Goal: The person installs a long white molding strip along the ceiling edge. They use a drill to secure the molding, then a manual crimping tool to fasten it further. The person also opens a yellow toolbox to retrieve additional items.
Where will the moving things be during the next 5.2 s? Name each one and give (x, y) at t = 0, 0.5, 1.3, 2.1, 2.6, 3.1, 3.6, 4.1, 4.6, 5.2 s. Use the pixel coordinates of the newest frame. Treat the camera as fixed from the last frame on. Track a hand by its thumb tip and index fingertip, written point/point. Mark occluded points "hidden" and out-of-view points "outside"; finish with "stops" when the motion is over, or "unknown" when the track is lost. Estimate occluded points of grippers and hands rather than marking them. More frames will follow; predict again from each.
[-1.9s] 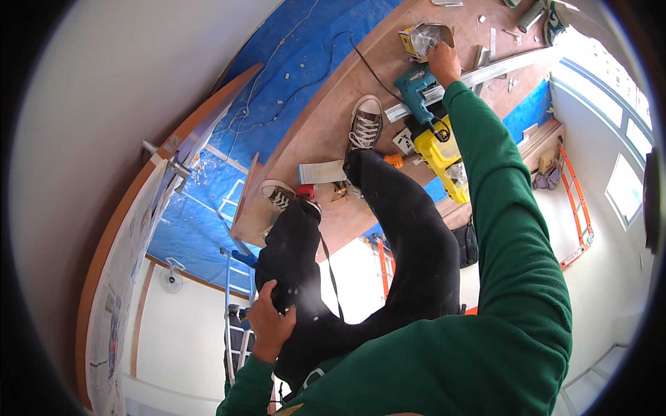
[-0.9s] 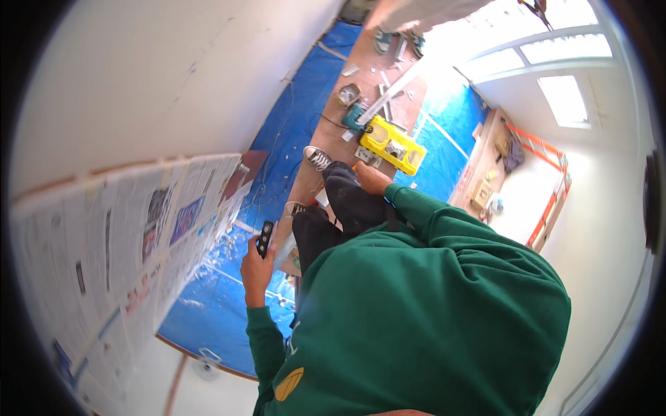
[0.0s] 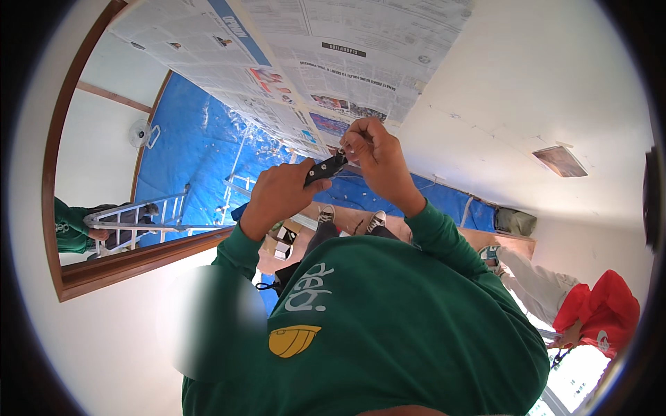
small metal rivet: (344, 152) (331, 164) hidden hidden hidden hidden hidden hidden hidden hidden
right hand: (352, 137)/(352, 136) (337, 160)/(335, 151) unknown

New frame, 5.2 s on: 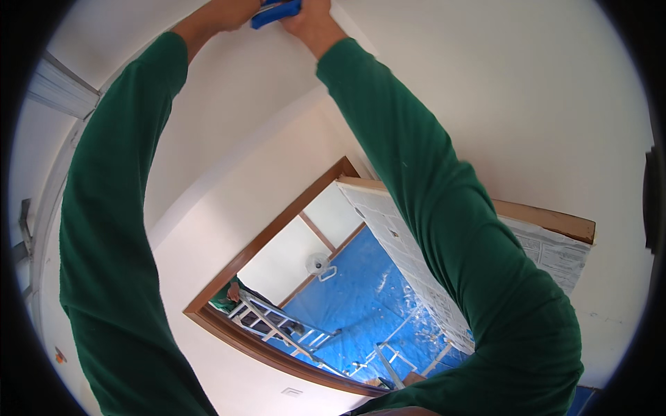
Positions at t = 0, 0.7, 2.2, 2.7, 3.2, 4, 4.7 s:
black hand riveter with blue grips: (277, 11) (299, 21) hidden (401, 327) (484, 378) hidden outside
long silver metal strip: (390, 368) (390, 368) (390, 368) (390, 368) (390, 368) (390, 368) (427, 383)
left hand: (263, 0)/(245, 11) (304, 35)/(263, 0) unknown

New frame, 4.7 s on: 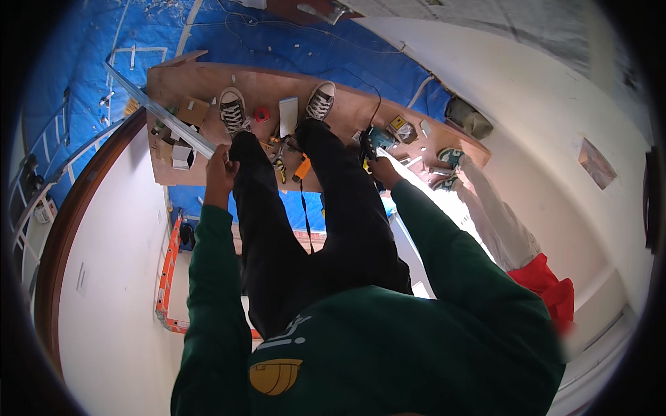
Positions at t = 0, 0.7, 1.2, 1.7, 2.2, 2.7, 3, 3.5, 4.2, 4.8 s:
black hand riveter with blue grips: (367, 152) (349, 144) hidden hidden hidden hidden hidden hidden hidden hidden
long silver metal strip: (166, 118) (157, 121) hidden hidden outside outside hidden hidden hidden outside
left hand: (225, 146)/(223, 151) (197, 160)/(195, 163) (122, 176)/(122, 181) (164, 194)/(168, 193) (227, 200)/(225, 202) (234, 236)/(235, 233) (208, 263)/(217, 263) (218, 257)/(226, 261) (252, 251)/(248, 250) (258, 192)/(258, 201)
right hand: (367, 162)/(370, 169) (359, 182)/(362, 183) (340, 160)/(344, 151) (366, 131)/(363, 135) (384, 47)/(377, 48) (207, 229)/(189, 215) unknown

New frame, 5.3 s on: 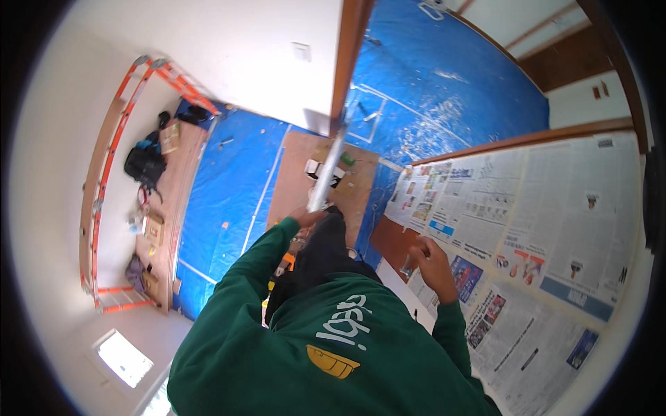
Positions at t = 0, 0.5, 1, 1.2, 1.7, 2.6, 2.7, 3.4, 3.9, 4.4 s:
long silver metal strip: (330, 166) (361, 170) (364, 172) (346, 152) (320, 131) hidden hidden hidden hidden hidden
left hand: (324, 214)/(311, 221) (350, 228)/(342, 215) (233, 184)/(230, 183) (201, 222)/(200, 224) (253, 282)/(259, 287) (314, 222)/(324, 223) (309, 221)/(319, 223) (285, 218)/(295, 220) (262, 222)/(272, 221) (262, 213)/(275, 216)
right hand: (414, 250)/(418, 239) (372, 209)/(364, 214) (390, 237)/(390, 238) (385, 223)/(385, 225) (355, 173)/(358, 176) (302, 47)/(304, 49) (300, 48)/(303, 50) (307, 61)/(312, 64) (283, 90)/(292, 92) (293, 90)/(300, 91)

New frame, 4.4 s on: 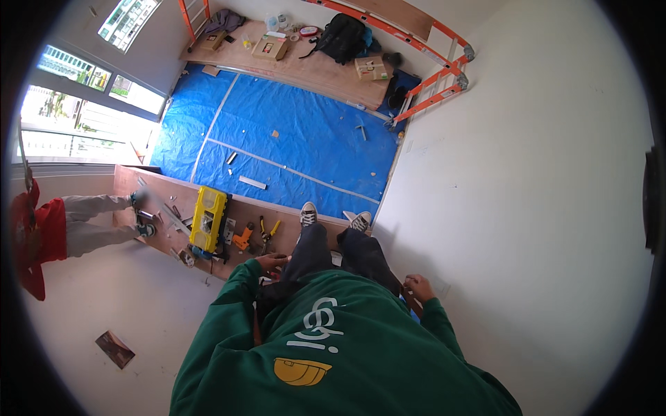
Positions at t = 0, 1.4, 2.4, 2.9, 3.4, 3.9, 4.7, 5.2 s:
small clear plastic bag: (206, 222) (206, 222) (206, 222) (206, 222) (206, 222) (206, 225) (249, 221) (246, 221)
left hand: (290, 259)/(288, 257) (285, 215)/(283, 214) (299, 208)/(298, 210) (301, 212)/(297, 209) (243, 225)/(235, 230) (211, 218)/(203, 226) (251, 217)/(244, 230) (271, 176)/(273, 169)
right hand: (407, 280)/(406, 279) (454, 245)/(464, 237) (385, 163)/(387, 162) (272, 126)/(270, 120) (222, 193)/(208, 193) (203, 210)/(197, 206) (209, 248)/(201, 256) (208, 256)/(209, 259)

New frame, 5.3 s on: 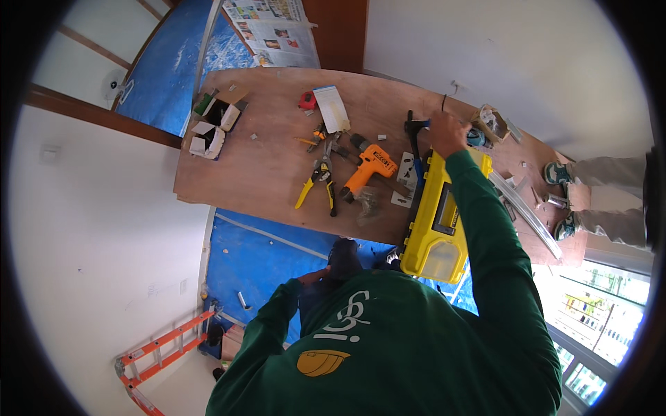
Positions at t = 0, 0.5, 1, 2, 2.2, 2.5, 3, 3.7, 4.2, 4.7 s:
black hand riveter with blue grips: (414, 133) (392, 133) (392, 133) (392, 133) (392, 133) (392, 133) (392, 133) hidden hidden hidden
black toolbox with yellow lid: (443, 214) (443, 214) (440, 209) (435, 207) (439, 209) (442, 210) (440, 211) (437, 210) (429, 208) (417, 206)
teal corded drill: (475, 137) (475, 137) (475, 137) (475, 137) (475, 137) (475, 137) (475, 137) (475, 137) (475, 137) (459, 117)
left hand: (331, 272)/(330, 276) (310, 241)/(307, 244) (434, 202)/(412, 169) (416, 187)/(401, 169) (421, 189)/(404, 165) (434, 201)/(428, 176) (439, 191)/(438, 167) (424, 164)/(413, 171) (348, 151)/(353, 158) (325, 168)/(334, 172)
right hand: (436, 127)/(436, 122) (393, 179)/(409, 157) (474, 202)/(462, 203) (463, 203)/(458, 198) (465, 207)/(462, 200) (467, 208)/(465, 202) (460, 226)/(450, 224) (456, 229)/(442, 230) (464, 174)/(477, 161) (457, 103)/(465, 103)

